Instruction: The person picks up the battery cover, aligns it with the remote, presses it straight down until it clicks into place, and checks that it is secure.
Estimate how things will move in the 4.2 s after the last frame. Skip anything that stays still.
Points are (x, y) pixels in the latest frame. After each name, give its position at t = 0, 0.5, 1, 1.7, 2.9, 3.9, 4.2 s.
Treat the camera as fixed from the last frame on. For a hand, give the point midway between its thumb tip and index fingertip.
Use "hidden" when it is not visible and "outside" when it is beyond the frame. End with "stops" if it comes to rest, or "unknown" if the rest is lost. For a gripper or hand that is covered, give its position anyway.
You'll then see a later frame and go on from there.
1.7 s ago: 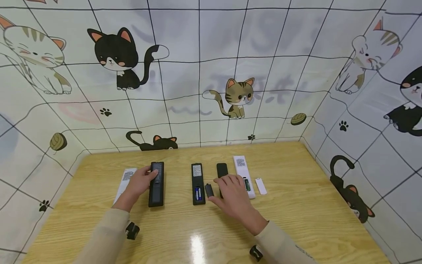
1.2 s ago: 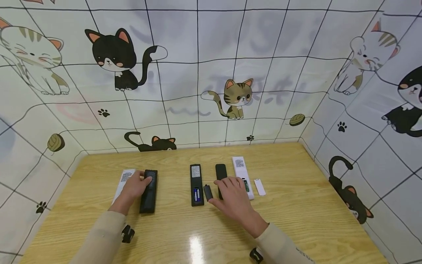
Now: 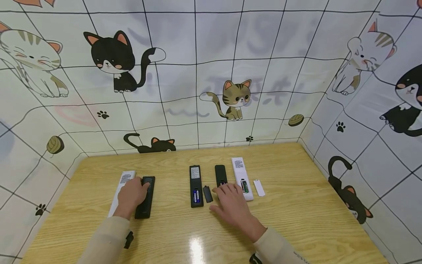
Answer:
left hand: (146, 183) (147, 179) (154, 177) (177, 180) (195, 178) (197, 177) (199, 179)
right hand: (214, 199) (214, 198) (213, 197) (208, 192) stops

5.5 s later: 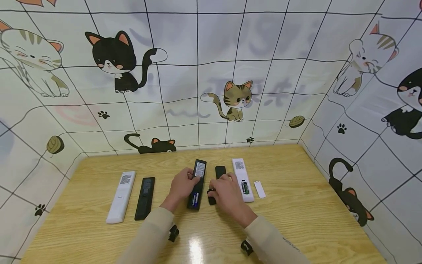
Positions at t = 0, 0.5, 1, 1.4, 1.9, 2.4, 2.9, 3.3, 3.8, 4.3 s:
black battery cover with tab: (212, 197) (211, 196) (206, 199) (202, 198) stops
right hand: (212, 193) (211, 191) (207, 195) (204, 199) (203, 198) (204, 197) (203, 197) (203, 196) (203, 196) (206, 188)

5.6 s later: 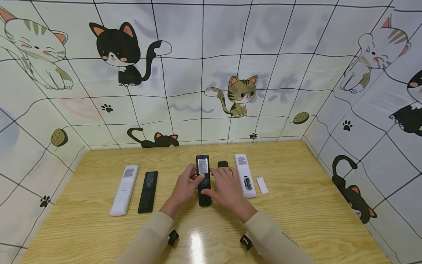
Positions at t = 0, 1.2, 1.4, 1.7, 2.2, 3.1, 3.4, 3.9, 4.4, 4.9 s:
black remote with white label: (204, 180) (203, 180) (203, 180) (203, 180) (203, 180) (199, 178) (189, 175) (176, 185) (171, 189) (171, 190)
left hand: (205, 172) (205, 172) (205, 172) (205, 172) (205, 172) (201, 169) (189, 164) (176, 175) (172, 179) (171, 180)
right hand: (208, 181) (208, 180) (208, 180) (208, 181) (209, 183) (210, 176) (213, 175) stops

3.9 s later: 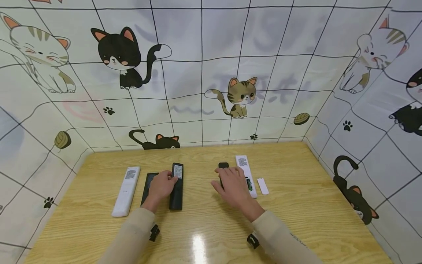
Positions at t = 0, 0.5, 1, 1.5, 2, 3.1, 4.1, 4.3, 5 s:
rounded black remote: (224, 166) (224, 166) (224, 166) (224, 166) (224, 166) (224, 166) (224, 166) (226, 176) (232, 174)
left hand: (177, 176) (173, 180) (172, 181) (171, 182) (172, 180) (199, 178) (224, 174) (228, 172) (229, 174)
right hand: (216, 176) (215, 178) (215, 178) (215, 178) (215, 179) (225, 179) (243, 184) (243, 185) (239, 188)

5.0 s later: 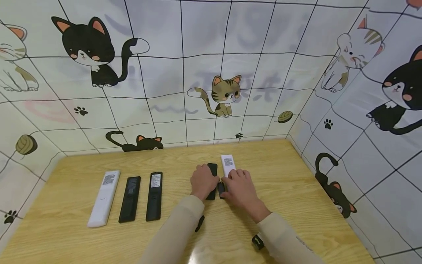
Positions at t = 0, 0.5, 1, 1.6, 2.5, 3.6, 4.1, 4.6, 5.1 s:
rounded black remote: (212, 181) (205, 181) (203, 181) (196, 186) (189, 189) (187, 187) (187, 186) (188, 190) (184, 192)
small black battery cover: (222, 191) (221, 190) (221, 190) (222, 192) (211, 192) (204, 190) stops
left hand: (214, 174) (212, 172) (209, 168) (207, 166) stops
right hand: (224, 188) (222, 188) (221, 189) (222, 188) (212, 189) (205, 188) stops

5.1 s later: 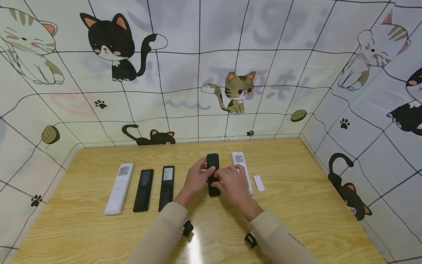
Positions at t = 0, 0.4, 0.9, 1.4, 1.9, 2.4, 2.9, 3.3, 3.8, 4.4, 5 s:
rounded black remote: (213, 175) (213, 175) (213, 175) (213, 174) (213, 174) (214, 175) (214, 176) (214, 176) (213, 176) (212, 177) (200, 178)
left hand: (216, 162) (216, 162) (216, 162) (216, 162) (216, 163) (217, 164) (217, 164) (217, 164) (216, 165) (215, 165) (203, 166)

